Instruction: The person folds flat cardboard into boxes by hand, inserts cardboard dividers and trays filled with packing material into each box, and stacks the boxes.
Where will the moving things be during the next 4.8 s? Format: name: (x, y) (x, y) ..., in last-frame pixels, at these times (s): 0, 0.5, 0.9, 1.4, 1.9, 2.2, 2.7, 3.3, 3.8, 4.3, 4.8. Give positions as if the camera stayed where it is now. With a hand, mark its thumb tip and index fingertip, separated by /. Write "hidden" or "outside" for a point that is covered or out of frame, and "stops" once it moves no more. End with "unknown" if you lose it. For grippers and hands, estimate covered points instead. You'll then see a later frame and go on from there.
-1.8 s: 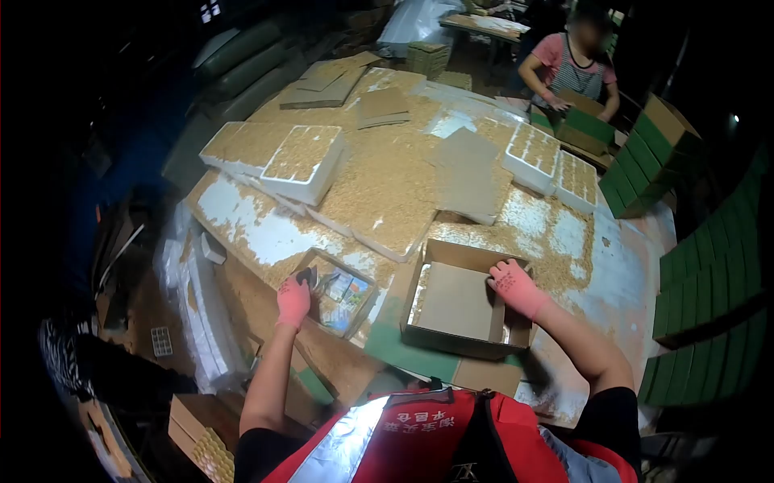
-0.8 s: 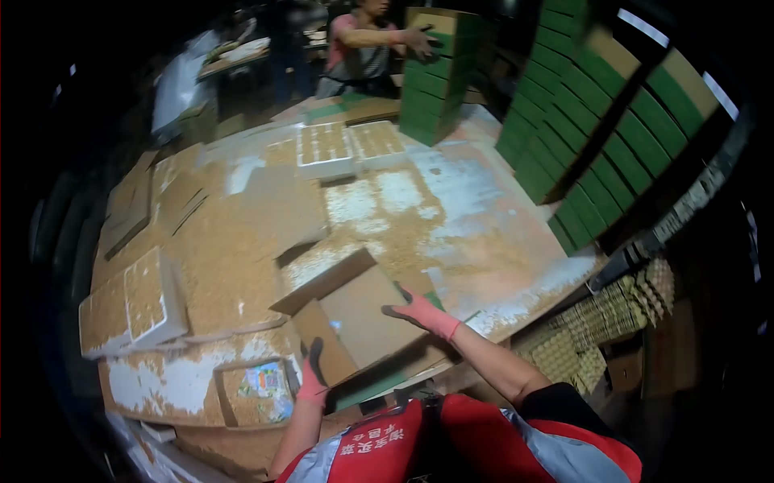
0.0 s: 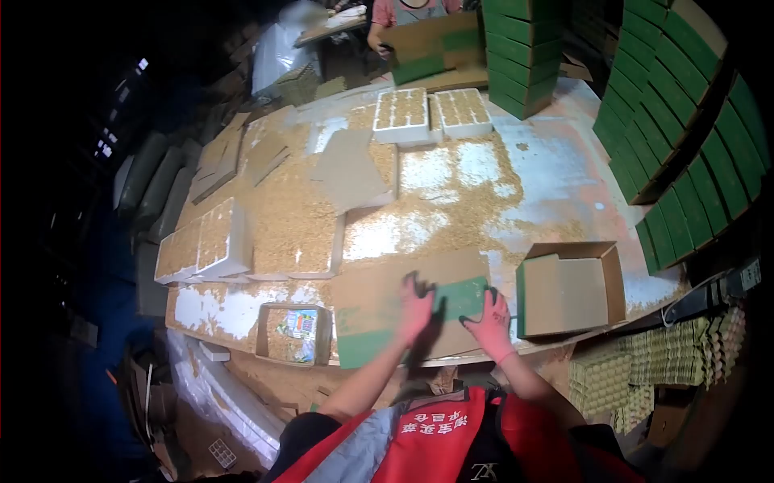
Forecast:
green and brown cardboard box: (414, 307) (394, 324) (360, 329) (333, 327) (356, 334) (328, 340) (296, 328) (306, 307) (303, 325) (310, 315) (306, 317)
white foam tray of sawdust: (221, 238) (221, 238) (221, 238) (221, 238) (221, 238) (221, 238) (221, 238) (221, 238) (221, 238) (223, 237) (273, 250)
left hand: (431, 292)/(412, 277) (335, 329)/(318, 319) (309, 339)/(296, 335) (310, 321)/(297, 295) (303, 359)/(318, 350) (297, 353)/(299, 332) (307, 319)/(305, 290) (276, 315)/(274, 292) (299, 319)/(291, 305) (304, 321)/(294, 301) (297, 311)/(294, 293)
right hand: (467, 320)/(489, 294) (464, 321)/(477, 313) (431, 311)/(451, 297) (434, 295)/(450, 260) (369, 261)/(352, 241) (372, 291)/(374, 282) (344, 287)/(353, 256) (368, 296)/(374, 288) (303, 358)/(295, 342) (222, 252)/(240, 230) (258, 254)/(271, 249)

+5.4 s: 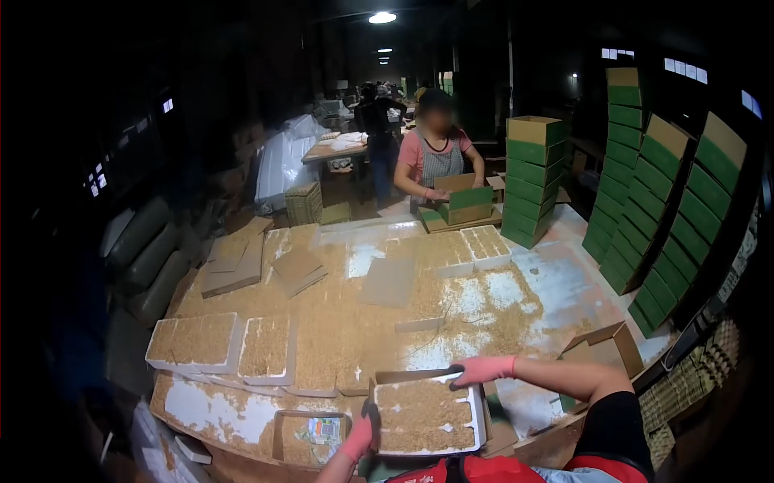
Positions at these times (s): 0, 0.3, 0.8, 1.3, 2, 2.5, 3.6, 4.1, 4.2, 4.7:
green and brown cardboard box: (429, 417) (418, 408) (418, 407) (427, 396) (425, 401) (425, 401) (420, 403) (420, 402) (428, 404) (480, 389)
cardboard divider sheet: (388, 281) (388, 281) (388, 281) (388, 278) (408, 315) (416, 395) (413, 408) (418, 407) (425, 409) (492, 384)
small colorful printed card: hidden hidden hidden hidden hidden (316, 430) (296, 426) (405, 406) (411, 409) hidden
left hand: (370, 409)/(376, 407) (375, 421)/(373, 420) (377, 413)/(364, 402) (383, 416)/(370, 407) (314, 441)/(300, 439) (297, 438)/(290, 433) (287, 432)/(284, 430) (355, 405)/(348, 382) (372, 425)/(370, 407) (442, 401)/(462, 405)
right hand: (453, 388)/(452, 380) (449, 409)/(449, 401) (450, 418)/(447, 410) (382, 310)/(384, 289) (431, 330)/(426, 323) (444, 400)/(440, 400) (434, 434)/(409, 413) (493, 371)/(492, 358) (476, 393)/(475, 385) (526, 373)/(523, 361)

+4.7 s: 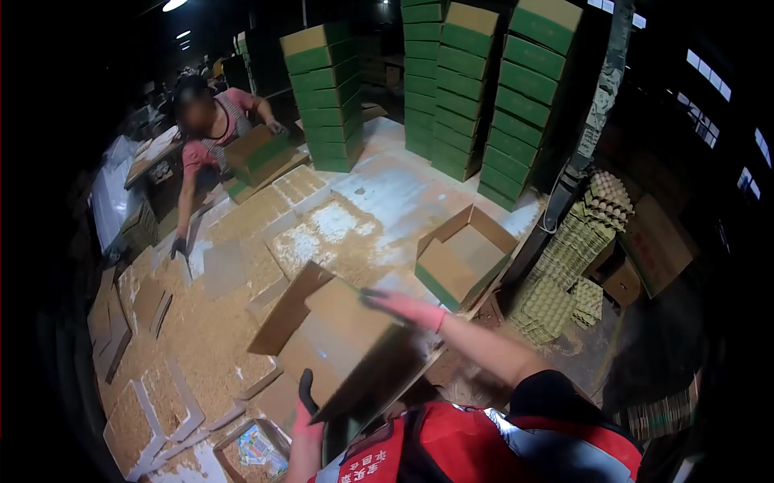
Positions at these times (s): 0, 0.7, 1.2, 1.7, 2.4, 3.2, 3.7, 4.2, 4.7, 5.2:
green and brown cardboard box: (336, 338) (471, 234) stops
green and brown cardboard box: (237, 453) (237, 453) (302, 429) outside outside outside (212, 465) (217, 448) (207, 422) (139, 443)
cardboard divider sheet: (342, 328) (478, 225) stops
left hand: (305, 368)/(331, 361) (453, 247)/(434, 267) (289, 427)/(273, 439) (258, 407)/(225, 392) (330, 434)/(335, 417) (292, 407)/(282, 382) (252, 415)/(237, 391) (253, 438)/(252, 426) (279, 436)/(257, 421) (273, 439)/(256, 423)
right hand: (369, 303)/(365, 290) (506, 239)/(501, 219) (363, 365)/(378, 345) (378, 338)/(369, 323) (278, 328)/(249, 320) (286, 371)/(275, 344) (354, 379)/(349, 367) (316, 448)/(299, 444) (257, 334)/(260, 331) (240, 350)/(247, 350)

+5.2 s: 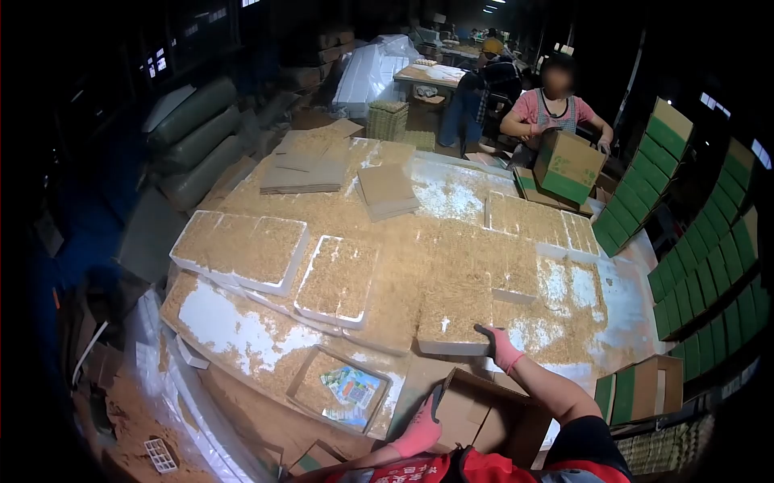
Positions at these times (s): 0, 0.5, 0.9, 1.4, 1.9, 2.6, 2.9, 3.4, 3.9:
green and brown cardboard box: (486, 420) (479, 381) (489, 409) (472, 389) (492, 383) (463, 360) (472, 362) (486, 365) (501, 368)
white foam tray of sawdust: (456, 312) (543, 382) (506, 395) (472, 391) (480, 385) hidden hidden hidden (490, 374)
cardboard divider sheet: (387, 192) (387, 192) (387, 192) (387, 192) (387, 192) (387, 192) (382, 179) (393, 212) (502, 274)
left hand: (438, 417)/(432, 391) (452, 372)/(451, 353) (449, 381)/(437, 367) (415, 384)/(408, 367) (442, 375)/(435, 363) (436, 363)/(428, 347) (421, 332)/(413, 324) (429, 330)/(424, 324) (458, 357)/(455, 351)
right hand: (478, 326)/(477, 328) (587, 371)/(576, 346) (543, 368)/(529, 359) (507, 370)/(498, 360) (493, 412)/(492, 404) (399, 213)/(415, 204) (381, 197)/(408, 185) (404, 212)/(424, 200) (541, 309)/(535, 291)

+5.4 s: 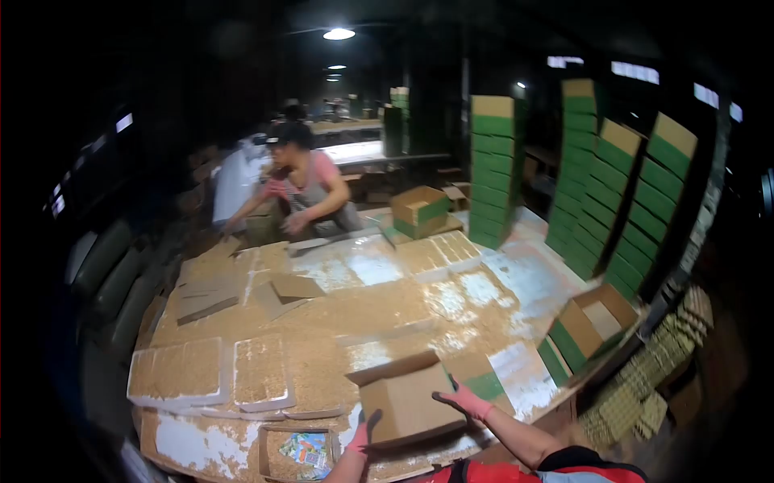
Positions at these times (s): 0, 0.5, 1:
green and brown cardboard box: (405, 398) (573, 315) (618, 296)
cardboard divider sheet: (414, 402) (529, 355) (619, 294)
left hand: (378, 412)/(385, 407) (543, 332)/(554, 335) (598, 309)/(593, 318)
right hand: (435, 395)/(443, 378) (620, 308)/(626, 298) (646, 311)/(645, 293)

